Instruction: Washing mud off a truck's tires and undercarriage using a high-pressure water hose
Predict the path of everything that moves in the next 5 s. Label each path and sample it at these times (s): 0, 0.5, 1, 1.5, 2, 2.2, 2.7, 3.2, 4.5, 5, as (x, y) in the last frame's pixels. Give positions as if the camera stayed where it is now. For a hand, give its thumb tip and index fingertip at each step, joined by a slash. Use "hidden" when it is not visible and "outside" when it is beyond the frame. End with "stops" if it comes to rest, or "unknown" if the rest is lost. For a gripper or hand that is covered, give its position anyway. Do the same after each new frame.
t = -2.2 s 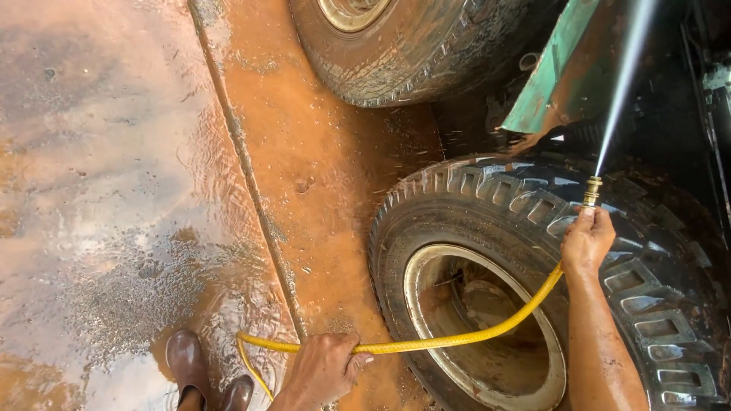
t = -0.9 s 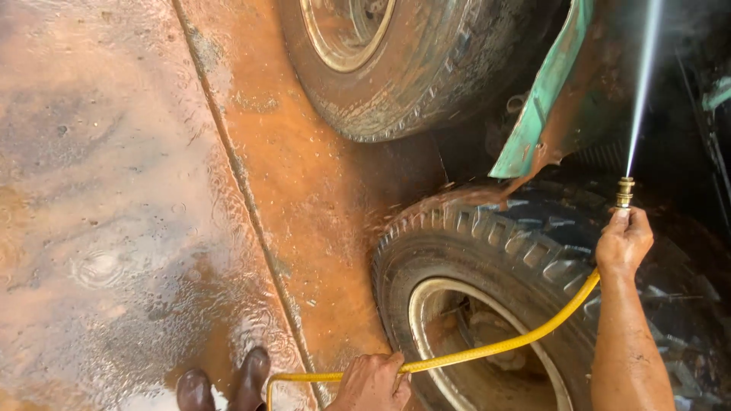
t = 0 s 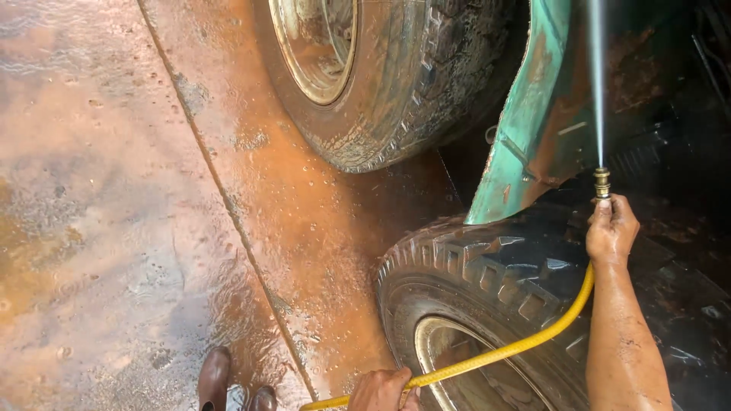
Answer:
left hand: (414, 392)/(402, 389) (412, 390)/(401, 389) (408, 385)/(403, 389) (412, 385)/(402, 389) (412, 383)/(403, 390) (412, 383)/(404, 389) (413, 383)/(402, 388) (412, 382)/(402, 387) (413, 382)/(400, 386) (407, 377)/(400, 382)

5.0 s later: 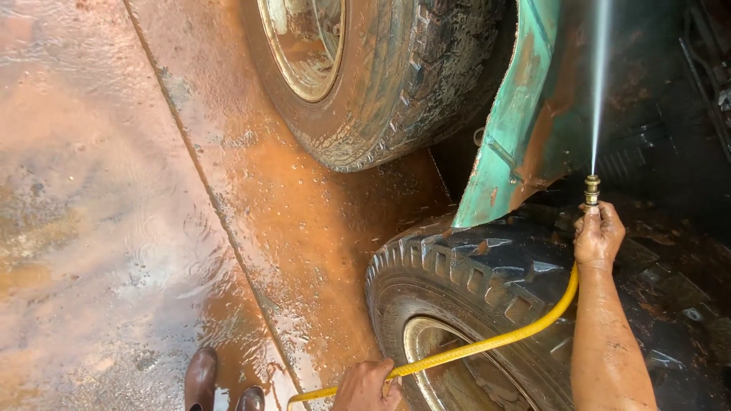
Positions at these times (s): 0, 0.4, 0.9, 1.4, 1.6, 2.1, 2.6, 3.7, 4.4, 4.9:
yellow hose with brass nozzle: (527, 331) (525, 329) (570, 331) (578, 324) (577, 320) (581, 318) (582, 316) (583, 316) (586, 316) (591, 326)
left hand: (395, 378)/(388, 384) (386, 378)/(380, 379) (443, 366)/(427, 372) (457, 367)/(447, 371) (455, 363)/(448, 372) (462, 366)/(454, 373) (466, 367)/(456, 377) (467, 368)/(457, 374) (469, 370)/(461, 374) (470, 376)/(461, 378)
right hand: (592, 202)/(583, 208) (589, 207)/(580, 211) (628, 207)/(621, 204) (630, 203)/(618, 204) (632, 201)/(618, 203) (623, 198)/(613, 200) (625, 195)/(614, 198) (620, 195)/(611, 198) (625, 194)/(615, 197) (631, 197)/(621, 200)

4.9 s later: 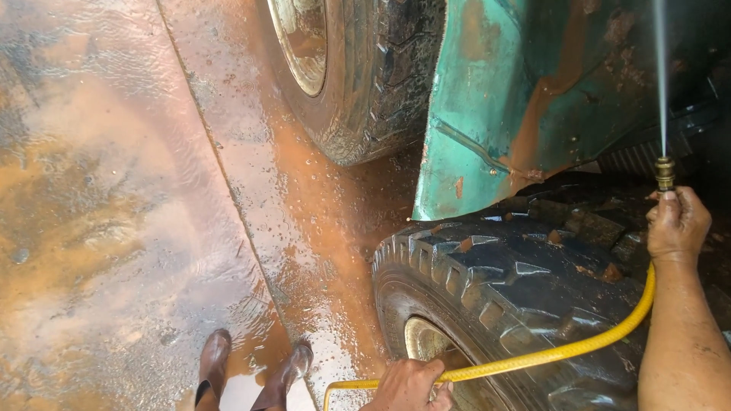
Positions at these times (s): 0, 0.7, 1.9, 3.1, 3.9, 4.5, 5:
yellow hose with brass nozzle: (594, 344) (602, 341) (614, 343) (504, 379) (274, 382) (241, 390) outside
left hand: (442, 385)/(434, 386) (458, 379)/(439, 381) (486, 382)/(451, 378) (325, 349)/(313, 355) (177, 355)/(179, 347) (173, 344)/(169, 337) (156, 356)/(164, 341)
right hand: (665, 193)/(653, 197) (678, 195)/(664, 200) (693, 191)/(679, 200) (645, 244)/(635, 251) (362, 299)/(363, 292) (330, 341)/(332, 331) (296, 400)/(300, 384)

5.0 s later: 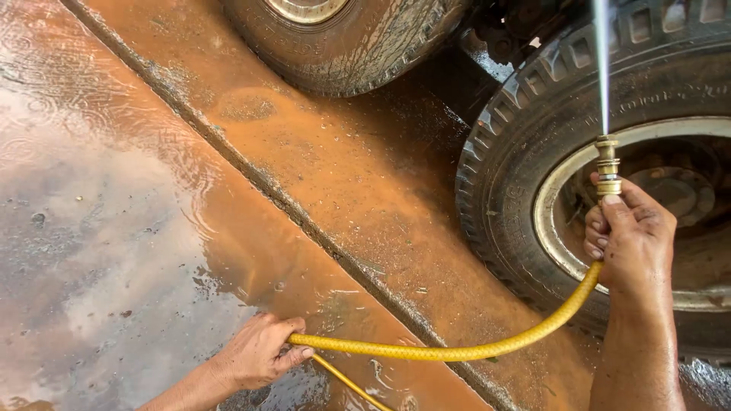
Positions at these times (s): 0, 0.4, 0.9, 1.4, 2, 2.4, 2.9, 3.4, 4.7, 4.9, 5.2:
yellow hose with brass nozzle: (491, 349) (479, 365) (471, 366) (471, 365) (474, 371) (500, 366) (503, 370) (505, 375) (468, 368) (447, 362) (424, 348)
left hand: (312, 349)/(295, 345) (298, 370)/(279, 365) (295, 374)/(273, 369) (296, 374)/(277, 368) (296, 374)/(280, 365) (306, 376)/(284, 371) (302, 380)/(280, 375) (299, 381)/(272, 378) (298, 379)/(270, 379) (291, 378)/(259, 377) (282, 377)/(251, 377)
right hand: (606, 191)/(592, 176) (588, 201)/(579, 188) (576, 200)/(566, 183) (576, 203)/(564, 183) (582, 206)/(574, 189) (623, 186)/(615, 176) (634, 175)/(625, 170) (643, 175)/(634, 171) (579, 185)/(572, 168) (542, 187)/(538, 165) (511, 175)/(508, 154)

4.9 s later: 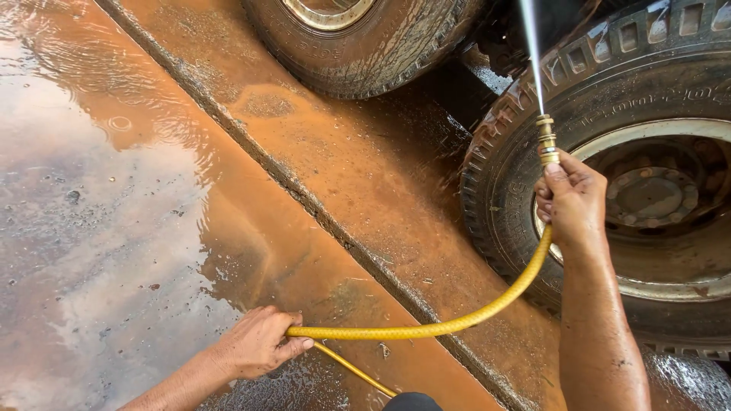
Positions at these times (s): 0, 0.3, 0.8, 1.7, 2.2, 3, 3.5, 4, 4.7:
yellow hose with brass nozzle: (463, 322) (441, 311) (436, 308) (444, 301) (446, 299) (447, 290) (492, 230) (588, 99) (512, 13)
left hand: (316, 341)/(286, 341) (306, 342)/(277, 343) (304, 343)/(273, 344) (306, 337)/(277, 339) (306, 336)/(279, 337) (308, 329)/(281, 332) (328, 317)/(320, 307) (550, 169)/(503, 186) (430, 147)/(418, 194)
right hand: (547, 168)/(543, 151) (519, 157)/(516, 140) (510, 151)/(503, 135) (531, 146)/(524, 132) (535, 146)/(529, 132) (539, 133)/(533, 119) (586, 26)/(579, 8) outside outside

